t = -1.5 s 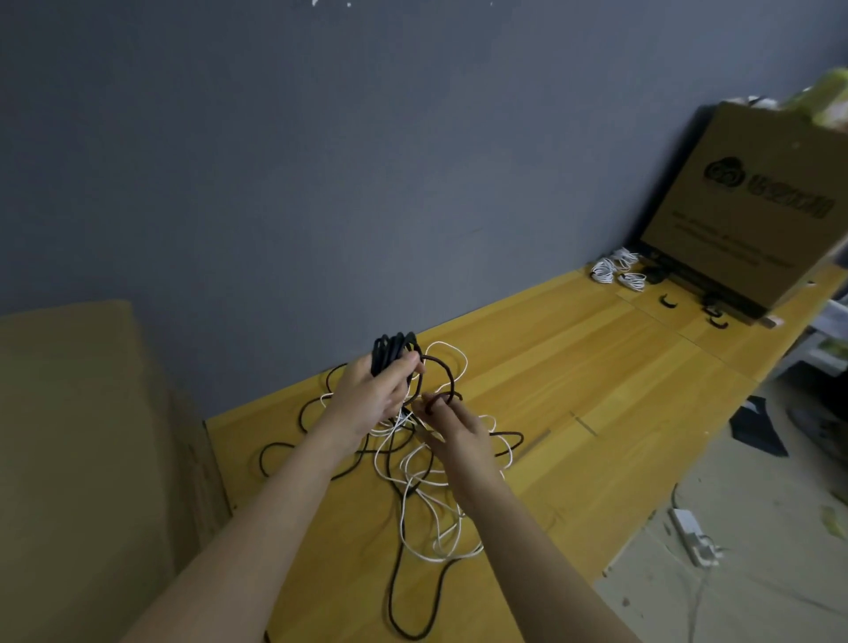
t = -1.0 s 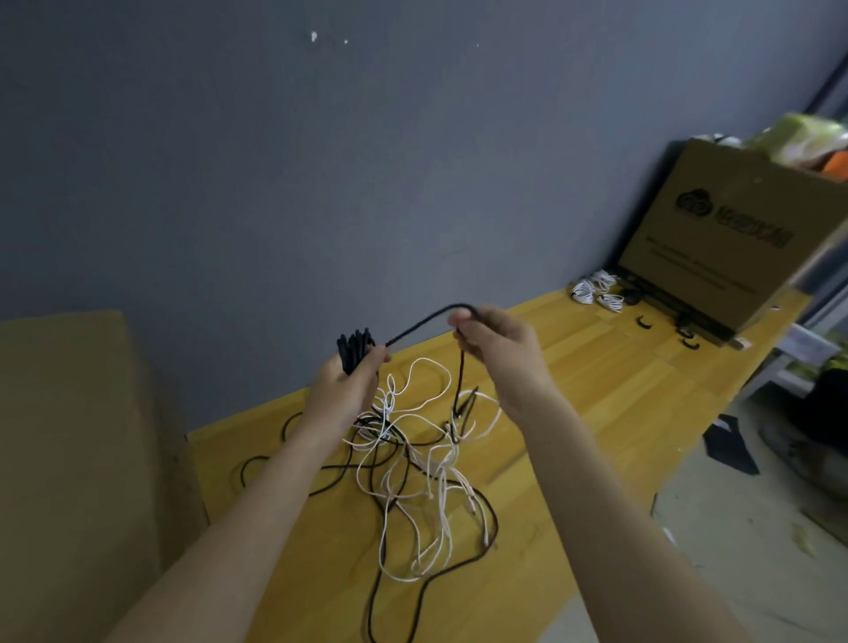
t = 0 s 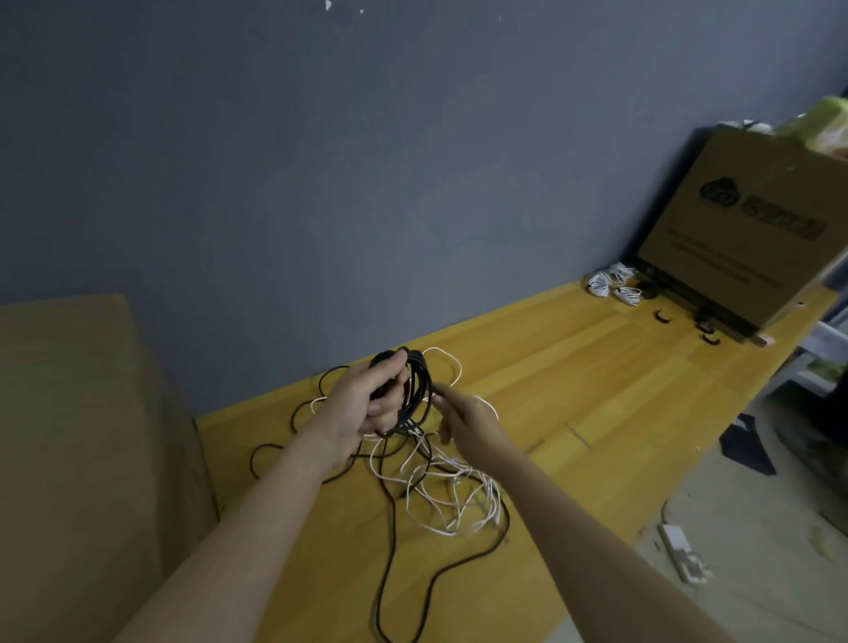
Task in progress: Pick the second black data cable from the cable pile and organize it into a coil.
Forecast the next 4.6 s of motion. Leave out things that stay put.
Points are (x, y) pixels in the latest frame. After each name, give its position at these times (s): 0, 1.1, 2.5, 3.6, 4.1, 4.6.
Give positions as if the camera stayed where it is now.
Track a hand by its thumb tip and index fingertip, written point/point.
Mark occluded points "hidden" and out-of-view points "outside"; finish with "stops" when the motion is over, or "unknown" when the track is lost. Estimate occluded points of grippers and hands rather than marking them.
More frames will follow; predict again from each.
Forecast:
black data cable: (408, 384) (418, 402) (381, 354) (372, 346) (382, 351) (380, 364)
left hand: (402, 352)/(402, 381) (456, 420)/(421, 423) (399, 356)/(405, 376) (395, 347)/(388, 372) (406, 353)/(395, 377) (423, 370)/(411, 380)
right hand: (435, 396)/(421, 386) (446, 411)/(452, 410) (488, 353)/(484, 357) (478, 362)/(477, 350) (457, 373)/(452, 354) (431, 381)/(426, 382)

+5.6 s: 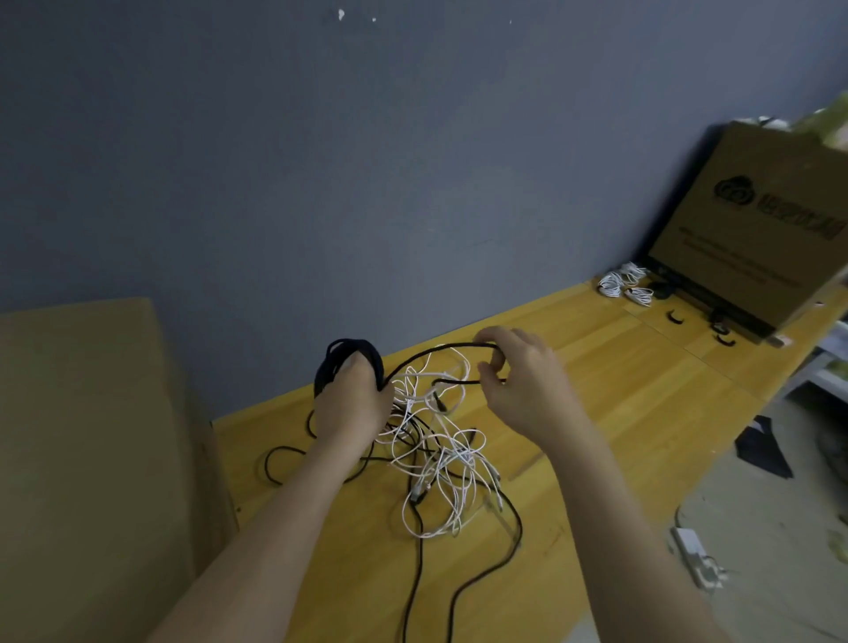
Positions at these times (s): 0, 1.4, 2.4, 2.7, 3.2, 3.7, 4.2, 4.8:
black data cable: (350, 358) (389, 385) (387, 356) (398, 367) (419, 408) (452, 421) (426, 408) (439, 434)
left hand: (384, 376)/(368, 382) (432, 392)/(390, 406) (432, 361)/(419, 392) (443, 401)/(410, 404) (459, 414)/(418, 440) (448, 366)/(441, 431) (414, 336)/(426, 407) (425, 368)/(443, 433)
right hand: (481, 359)/(474, 343) (519, 331)/(516, 335) (426, 481)/(422, 459) (431, 499)/(419, 487) (486, 444)/(487, 440) (472, 390)/(452, 391) (455, 383)/(430, 382) (466, 394)/(444, 412)

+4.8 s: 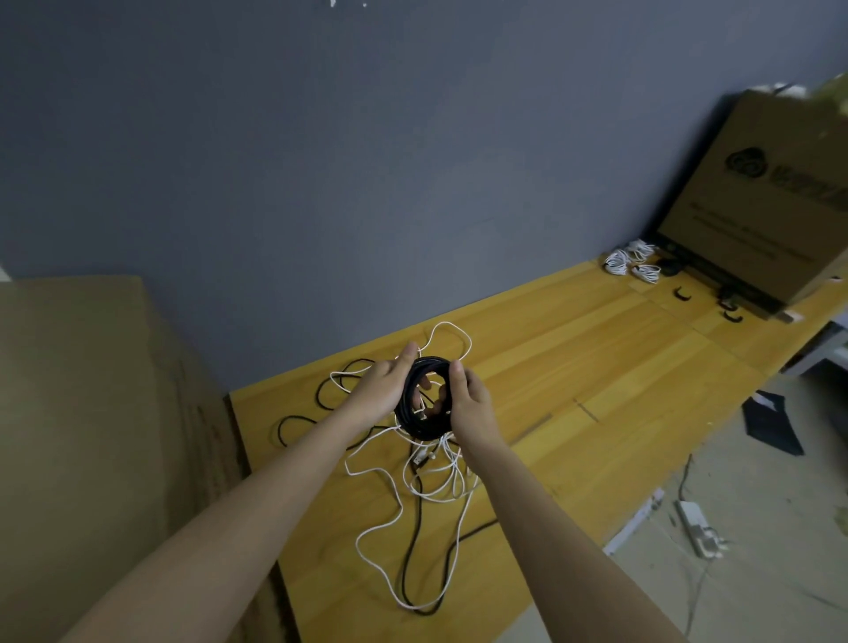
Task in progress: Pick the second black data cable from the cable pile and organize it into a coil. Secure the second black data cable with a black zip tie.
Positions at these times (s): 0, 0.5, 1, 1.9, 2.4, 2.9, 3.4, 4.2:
black data cable: (427, 398) (522, 423) (710, 395) (729, 328) (748, 304) (758, 296) (760, 295) (749, 245)
black cable tie: (727, 305) (727, 305) (727, 305) (727, 305) (727, 305) (727, 305) (726, 300) (712, 240)
left hand: (414, 338)/(429, 397) (536, 372)/(517, 407) (711, 356)/(695, 376) (685, 295)/(677, 303) (701, 288)/(702, 294) (723, 291)/(726, 295) (723, 294)/(718, 295) (708, 243)/(715, 241)
right hand: (452, 362)/(432, 378) (548, 380)/(522, 386) (730, 373)/(705, 385) (742, 311)/(732, 324) (751, 287)/(742, 295) (759, 285)/(759, 292) (762, 285)/(760, 290) (750, 234)/(737, 241)

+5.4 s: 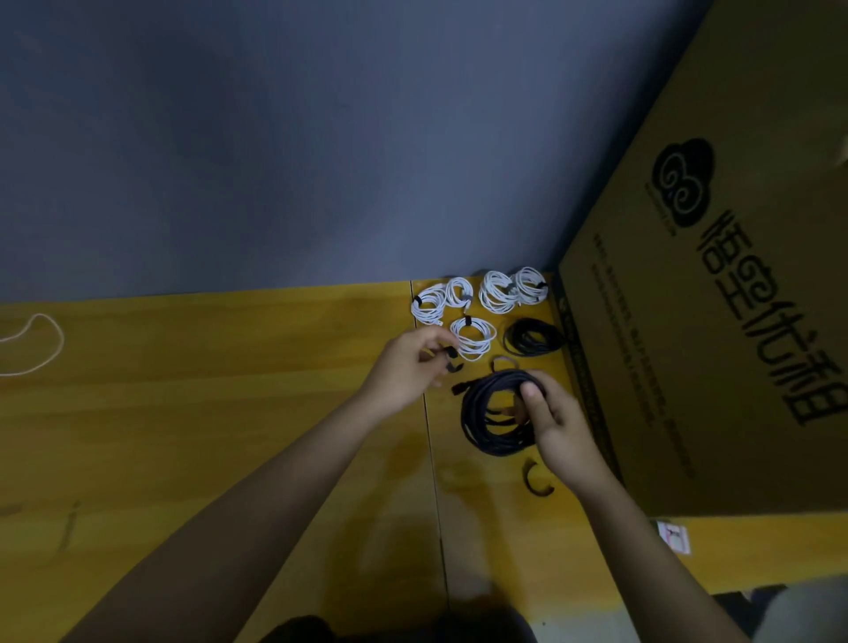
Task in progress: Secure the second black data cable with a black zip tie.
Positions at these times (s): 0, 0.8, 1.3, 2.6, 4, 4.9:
black data cable: (500, 412) (485, 395) (471, 384) (457, 370) (460, 342) (440, 372)
black cable tie: (453, 358) (459, 328) (472, 344) (472, 315) (467, 286) (447, 314)
left hand: (444, 351)/(461, 348) (462, 321)/(470, 325) (465, 349)/(479, 341) (461, 310)/(482, 300) (458, 291)/(472, 264) (437, 318)/(460, 307)
right hand: (521, 381)/(500, 387) (491, 345)/(480, 374) (485, 335)/(471, 356) (491, 322)/(471, 318) (478, 300)/(478, 288) (448, 303)/(448, 309)

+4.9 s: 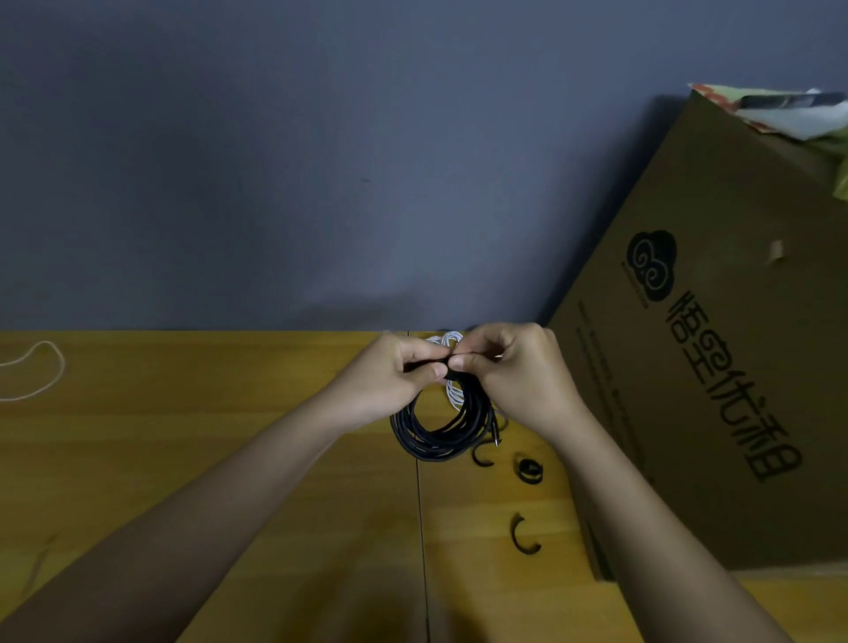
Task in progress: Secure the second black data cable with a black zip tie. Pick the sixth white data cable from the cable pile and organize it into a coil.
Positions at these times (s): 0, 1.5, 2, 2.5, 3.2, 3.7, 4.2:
black data cable: (441, 416) (417, 395) (376, 367) (387, 350) stops
black cable tie: (449, 365) (410, 358) (357, 352) (370, 349) hidden hidden hidden
left hand: (440, 368)/(461, 359) (416, 366)/(416, 338) (360, 353)/(365, 351) (371, 345)/(354, 341) (40, 463)/(24, 489) outside outside
right hand: (451, 355)/(452, 361) (423, 361)/(416, 344) (448, 371)/(449, 360) (443, 382)/(439, 377) (227, 411)/(226, 401) outside outside

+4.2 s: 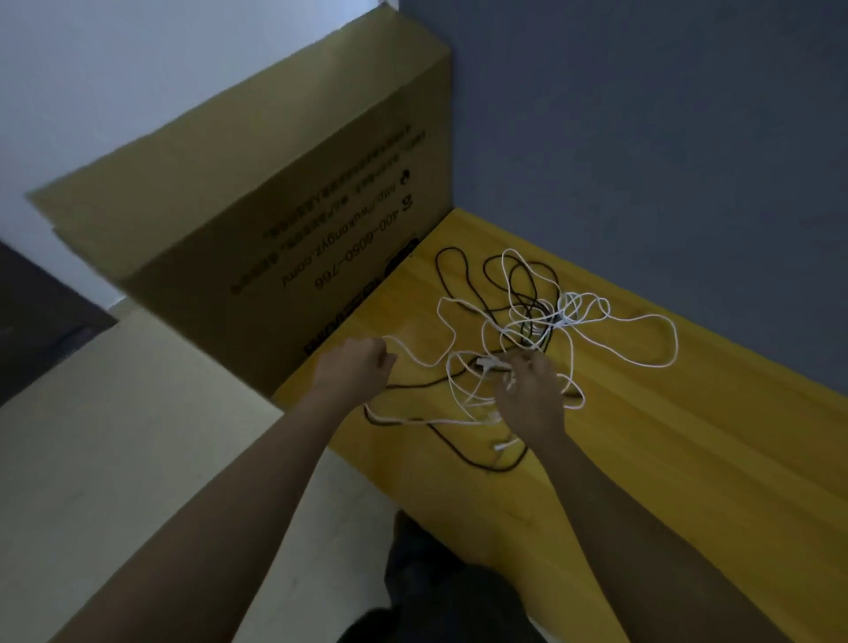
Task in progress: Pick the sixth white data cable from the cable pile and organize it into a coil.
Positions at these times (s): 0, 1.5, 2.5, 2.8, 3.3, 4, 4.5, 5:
white data cable: (490, 371) (525, 279) (475, 322) (486, 306) (502, 279) (440, 286) (480, 318) (521, 274)
left hand: (390, 348)/(373, 361) (435, 216)/(455, 231) (429, 247)/(401, 263) (432, 220)/(434, 241) (452, 200)/(434, 201) (429, 194)/(456, 218) (446, 199)/(483, 217) (420, 212)/(393, 239)
right hand: (495, 377)/(504, 357) (520, 248)/(524, 239) (445, 339)/(433, 349) (430, 337)/(439, 326) (451, 324)/(459, 326) (397, 260)/(410, 283) (459, 346)/(439, 364) (572, 257)/(595, 275)

